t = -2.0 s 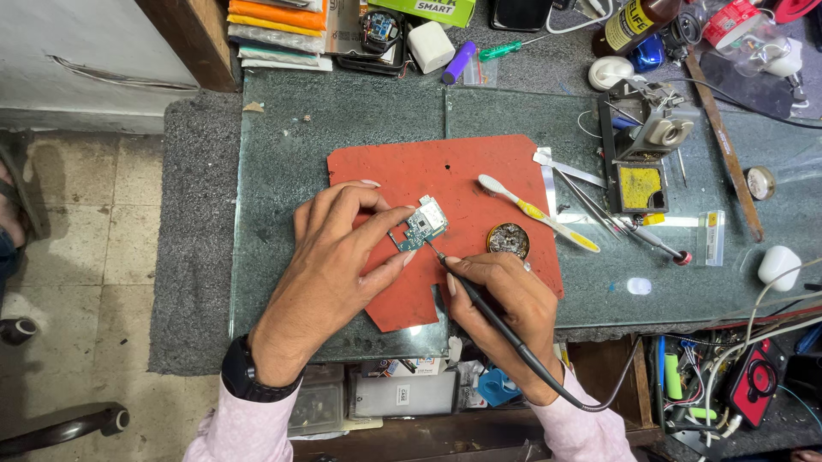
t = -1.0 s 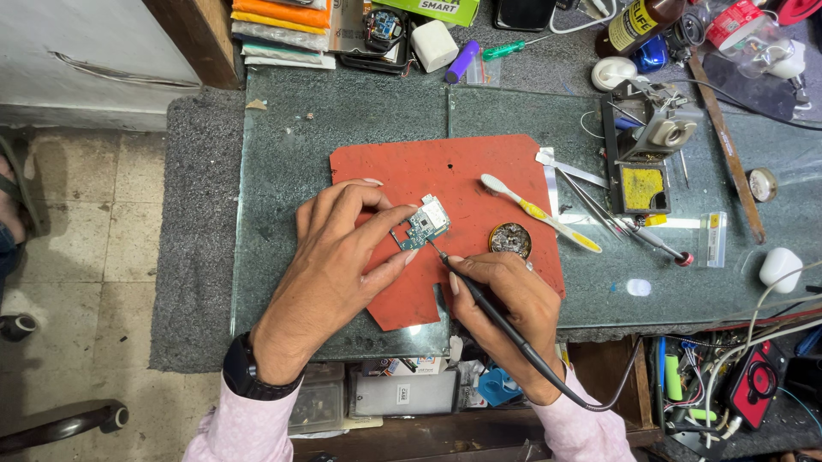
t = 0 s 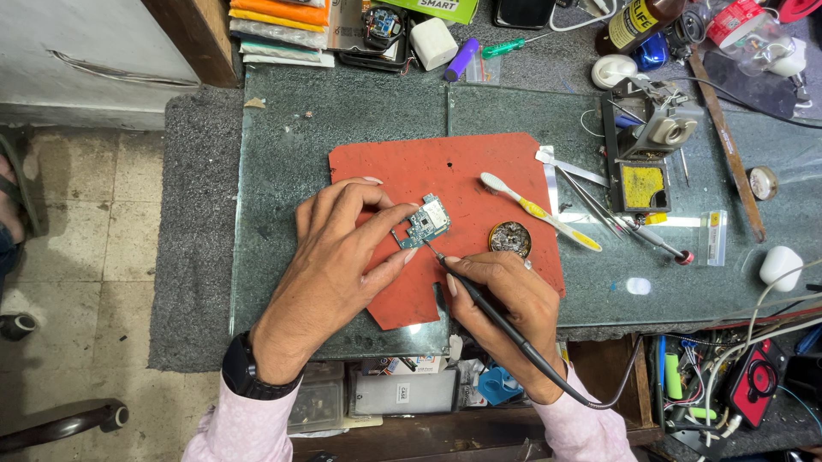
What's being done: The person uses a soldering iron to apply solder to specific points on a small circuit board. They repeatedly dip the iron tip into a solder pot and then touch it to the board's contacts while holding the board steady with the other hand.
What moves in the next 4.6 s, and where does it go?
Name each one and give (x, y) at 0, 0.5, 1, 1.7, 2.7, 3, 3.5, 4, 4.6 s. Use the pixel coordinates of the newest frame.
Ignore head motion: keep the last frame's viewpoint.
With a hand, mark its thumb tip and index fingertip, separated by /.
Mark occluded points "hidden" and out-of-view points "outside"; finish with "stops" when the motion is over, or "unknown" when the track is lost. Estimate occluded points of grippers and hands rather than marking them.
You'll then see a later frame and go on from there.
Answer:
black soldering iron: (496, 318) (496, 318) (497, 319) (499, 316) (500, 316) (501, 317) (558, 326) (567, 317) (570, 323)
right hand: (451, 282)/(453, 263) (451, 281)/(455, 263) (453, 280)/(458, 262) (455, 277)/(462, 263) (458, 275)/(463, 264) (456, 276)/(460, 262) (528, 270)/(536, 271) (527, 256)/(532, 255) (534, 275)/(535, 269)

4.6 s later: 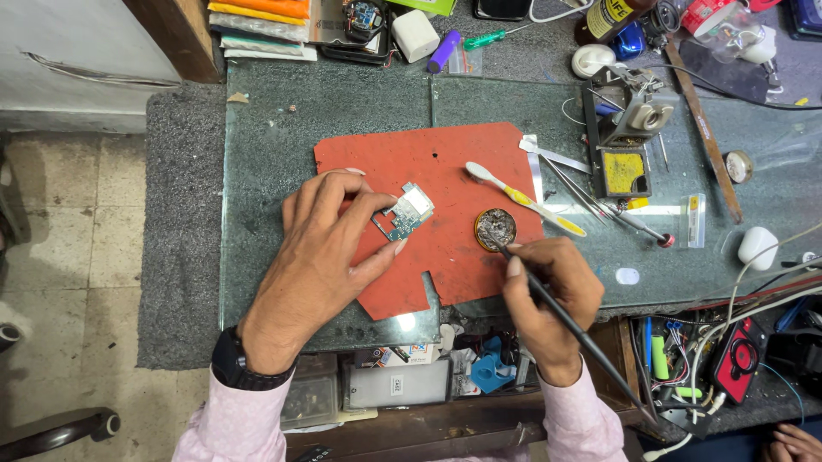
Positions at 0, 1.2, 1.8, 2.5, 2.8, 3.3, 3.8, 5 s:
black soldering iron: (555, 305) (547, 306) (546, 307) (548, 307) (584, 275) (575, 271) (509, 293) (462, 305)
right hand: (518, 261)/(520, 254) (508, 259)/(512, 249) (506, 258)/(511, 249) (509, 258)/(513, 252) (567, 249)/(552, 243) (551, 242)/(532, 240) (472, 255)/(475, 244) (433, 266)/(435, 250)

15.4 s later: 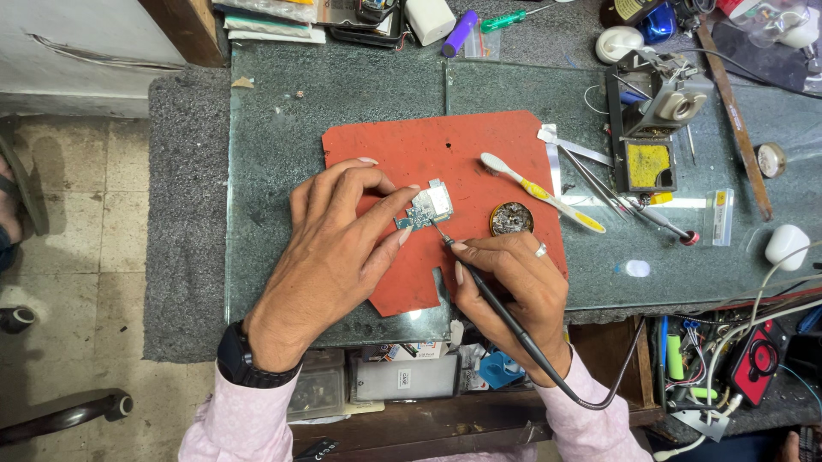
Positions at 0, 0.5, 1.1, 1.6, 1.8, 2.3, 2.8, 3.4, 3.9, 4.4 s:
right hand: (460, 268)/(461, 250) (460, 265)/(460, 249) (460, 265)/(461, 249) (459, 265)/(461, 249) (461, 264)/(461, 247) (461, 265)/(461, 249) (463, 265)/(465, 248) (477, 260)/(482, 245) (470, 265)/(475, 248) (471, 261)/(475, 246)

